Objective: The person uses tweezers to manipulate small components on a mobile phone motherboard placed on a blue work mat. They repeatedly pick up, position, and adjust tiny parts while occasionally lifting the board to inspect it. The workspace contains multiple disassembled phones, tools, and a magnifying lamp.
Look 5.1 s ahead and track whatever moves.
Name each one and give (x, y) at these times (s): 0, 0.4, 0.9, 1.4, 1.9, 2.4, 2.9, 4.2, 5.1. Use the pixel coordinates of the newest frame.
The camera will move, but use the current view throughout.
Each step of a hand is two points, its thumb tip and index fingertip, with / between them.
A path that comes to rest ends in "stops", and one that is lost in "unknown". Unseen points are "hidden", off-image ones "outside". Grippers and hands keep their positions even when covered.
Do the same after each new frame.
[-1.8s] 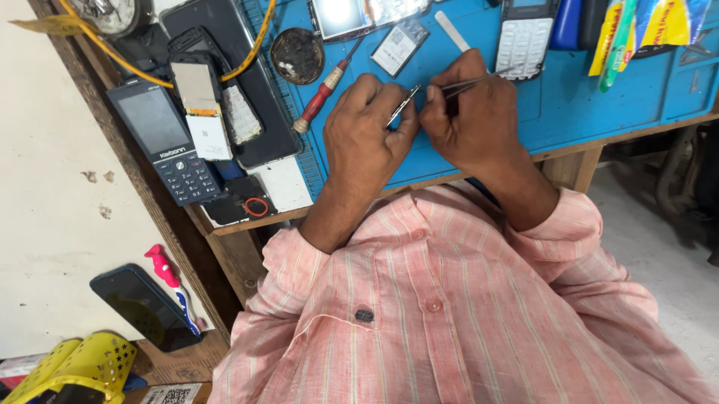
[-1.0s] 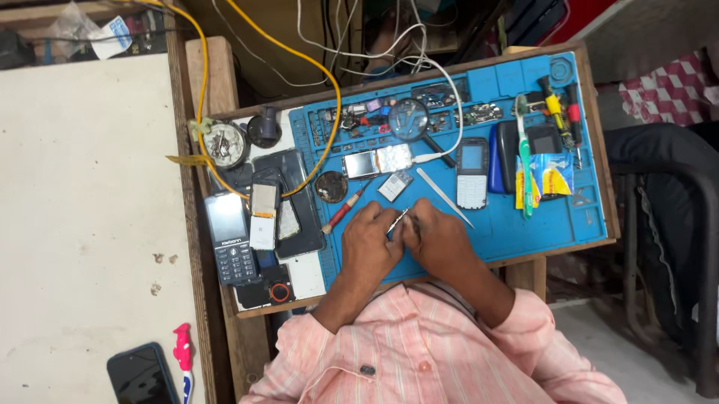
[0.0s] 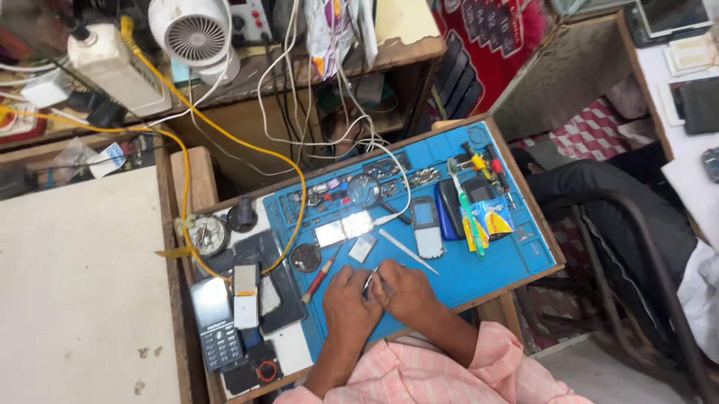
small phone circuit board: (368, 282) (367, 286) (362, 293) (365, 289) (367, 291) (369, 291) (367, 289) (364, 295) (366, 306)
metal tweezers: hidden hidden (420, 283) (414, 282) (412, 282) (406, 288) (412, 289) (411, 274) (404, 274)
left hand: (374, 280)/(369, 277) (372, 284)/(367, 283) (370, 290)/(367, 286) (373, 287)/(369, 281) (375, 287)/(370, 283) (374, 288)/(372, 284) (373, 288)/(369, 283) (376, 299)/(369, 287) (379, 304)/(366, 288)
right hand: (370, 277)/(384, 276) (369, 284)/(383, 281) (392, 281)/(396, 283) (382, 282)/(389, 282) (383, 281)/(389, 280) (378, 283)/(390, 285) (382, 283)/(394, 285) stops

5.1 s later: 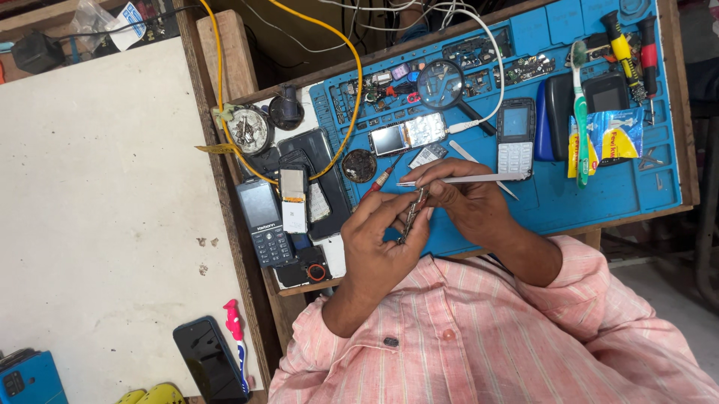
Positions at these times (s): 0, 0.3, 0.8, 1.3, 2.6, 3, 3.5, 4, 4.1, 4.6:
small phone circuit board: (412, 212) (410, 206) (401, 191) (414, 151) hidden hidden hidden hidden hidden hidden
metal tweezers: (465, 180) (489, 180) (496, 196) (503, 213) (478, 220) (467, 216) (454, 205) (437, 196) (432, 195) (424, 165)
left hand: (428, 212)/(416, 193) (425, 212)/(416, 195) (404, 209)/(396, 182) (431, 158)/(429, 141) outside unknown
right hand: (437, 183)/(423, 181) (451, 176)/(437, 171) (499, 356)/(492, 349) (470, 187)/(468, 179) (443, 210)/(444, 200) (434, 207)/(433, 196) (431, 191)/(425, 174) (438, 192)/(424, 165) (434, 187)/(419, 164) (432, 190)/(419, 166)

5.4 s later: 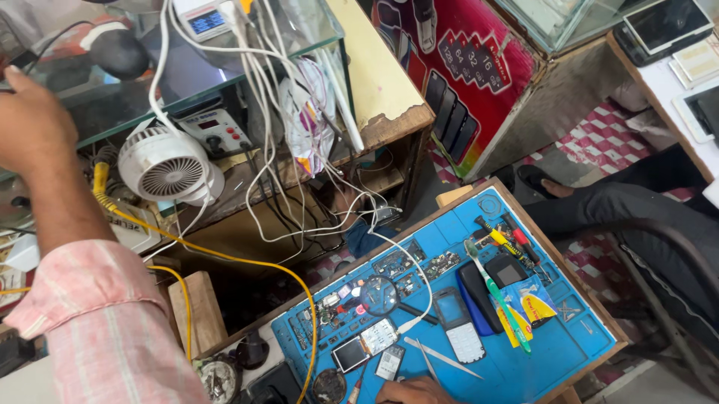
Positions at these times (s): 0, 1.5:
left hand: (12, 63)/(10, 78) (248, 165)/(238, 141)
right hand: (385, 400)/(388, 400) (546, 388)/(511, 388)

